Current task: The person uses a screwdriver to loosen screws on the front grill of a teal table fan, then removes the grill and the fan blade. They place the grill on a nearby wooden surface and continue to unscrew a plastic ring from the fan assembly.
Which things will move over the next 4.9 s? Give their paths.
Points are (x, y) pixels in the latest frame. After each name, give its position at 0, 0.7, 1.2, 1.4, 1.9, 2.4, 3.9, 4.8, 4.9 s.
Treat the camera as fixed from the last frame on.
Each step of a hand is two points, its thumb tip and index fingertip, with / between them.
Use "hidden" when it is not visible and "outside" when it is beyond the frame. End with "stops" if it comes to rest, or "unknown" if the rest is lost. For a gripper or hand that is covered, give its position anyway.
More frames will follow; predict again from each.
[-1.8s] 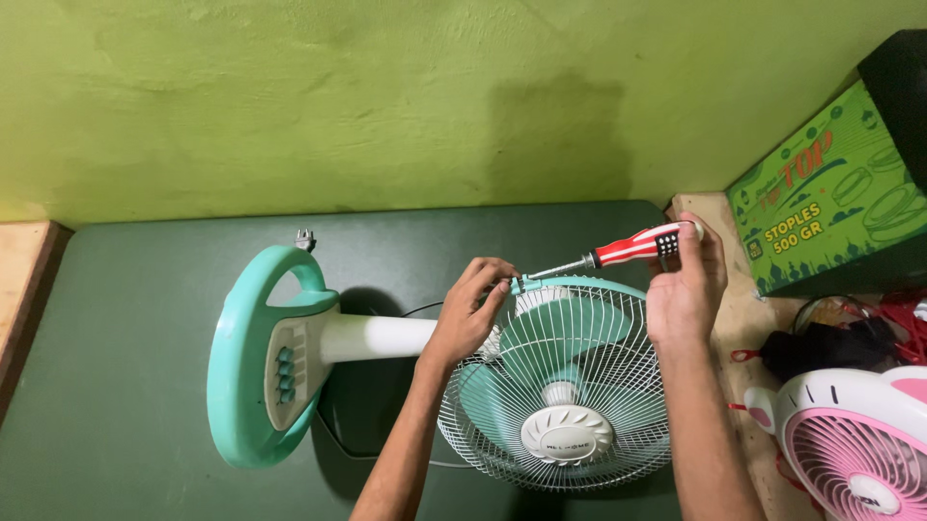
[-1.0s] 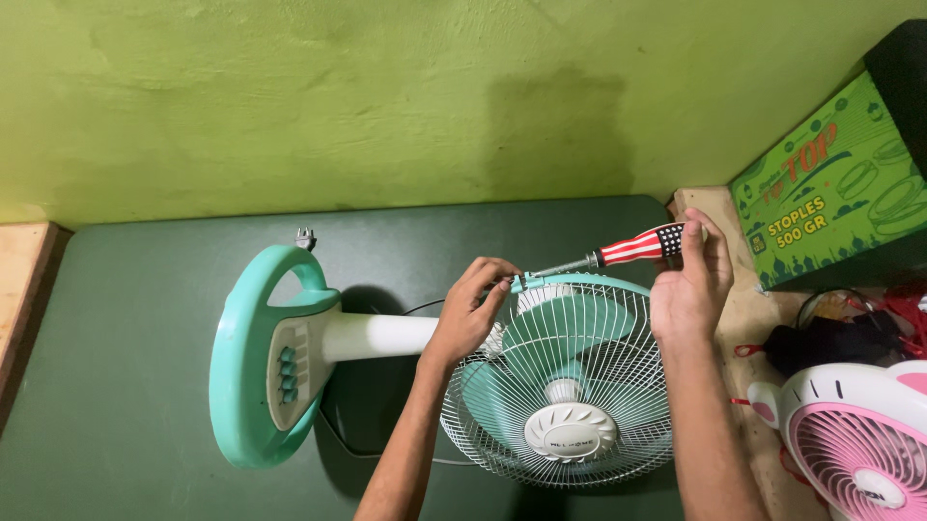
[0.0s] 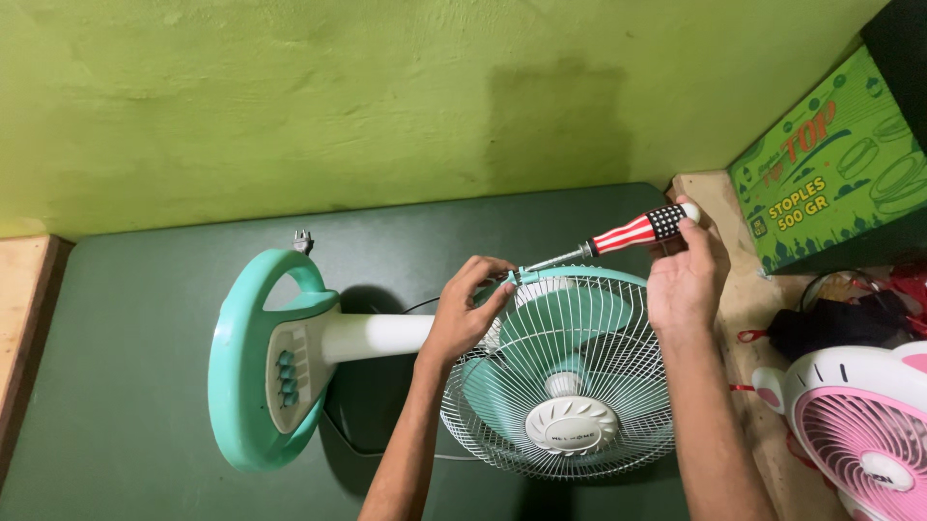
left hand: (514, 287)/(513, 273) (512, 289)/(511, 274) (511, 289)/(511, 273) (512, 290)/(509, 275) (511, 288)/(508, 275) (520, 288)/(512, 277) (503, 294)/(493, 284) stops
right hand: (688, 222)/(687, 202) (689, 214)/(684, 195) (686, 219)/(683, 193) (683, 216)/(684, 189) (680, 222)/(684, 197) (686, 217)/(687, 204) (673, 219)/(675, 202) stops

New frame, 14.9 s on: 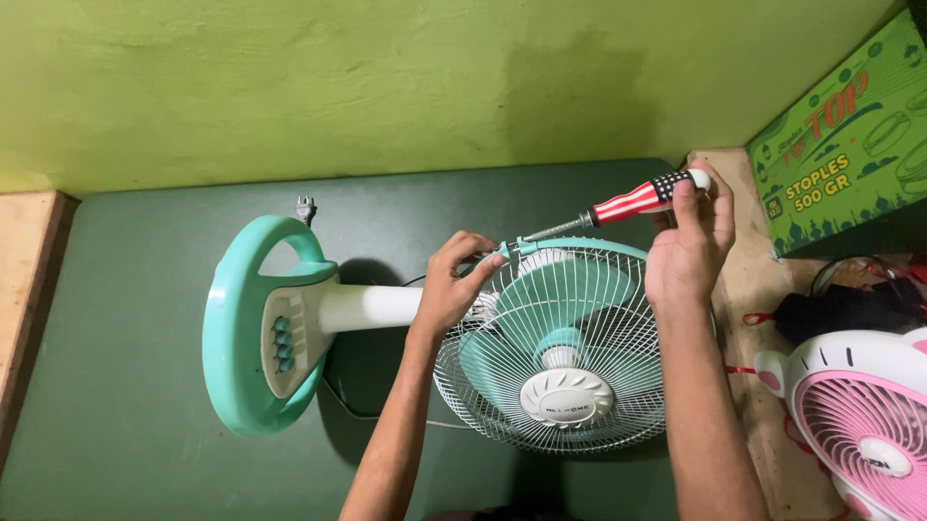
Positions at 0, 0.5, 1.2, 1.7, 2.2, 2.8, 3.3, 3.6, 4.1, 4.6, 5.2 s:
screwdriver with American flag handle: (616, 208) (615, 205) (616, 210) (614, 207) (613, 207) (670, 220) (323, 327) (120, 415) (110, 386) (180, 363) (207, 358)
left hand: (501, 260)/(495, 250) (501, 258)/(496, 251) (501, 257)/(495, 250) (500, 258)/(494, 249) (500, 260)/(494, 251) (461, 246)/(457, 250) (279, 386)/(295, 344) (75, 451)/(112, 420) (60, 407)/(78, 396) (159, 381)/(139, 358) (190, 378)/(168, 355)
right hand: (687, 183)/(699, 163) (696, 186)/(697, 167) (693, 187)/(693, 171) (692, 190)/(699, 168) (679, 184)/(695, 153) (725, 208)/(788, 180) (279, 329)/(313, 237) (26, 437)/(47, 340) (199, 412)/(211, 354) (252, 436)/(257, 368) (246, 438)/(252, 369)

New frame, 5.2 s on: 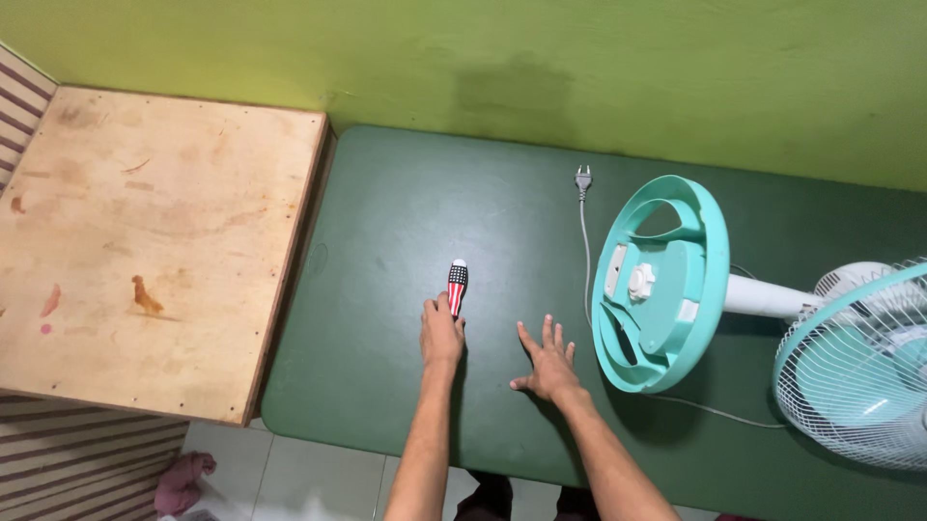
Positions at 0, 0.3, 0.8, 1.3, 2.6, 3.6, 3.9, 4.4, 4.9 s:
white wire front fan grill: (873, 379) (873, 379) (873, 379) (873, 379) (891, 385) (861, 400) (833, 370) (899, 332) (626, 355)
left hand: (461, 319)/(443, 292) (464, 294)/(461, 276) (759, 274)/(754, 271) outside outside (904, 320)/(876, 317) (815, 362)/(790, 339) (899, 414)/(858, 360) outside
right hand: (513, 390)/(520, 324) (531, 355)/(536, 324) (777, 306)/(760, 297) outside outside outside outside outside (866, 319)/(845, 336)

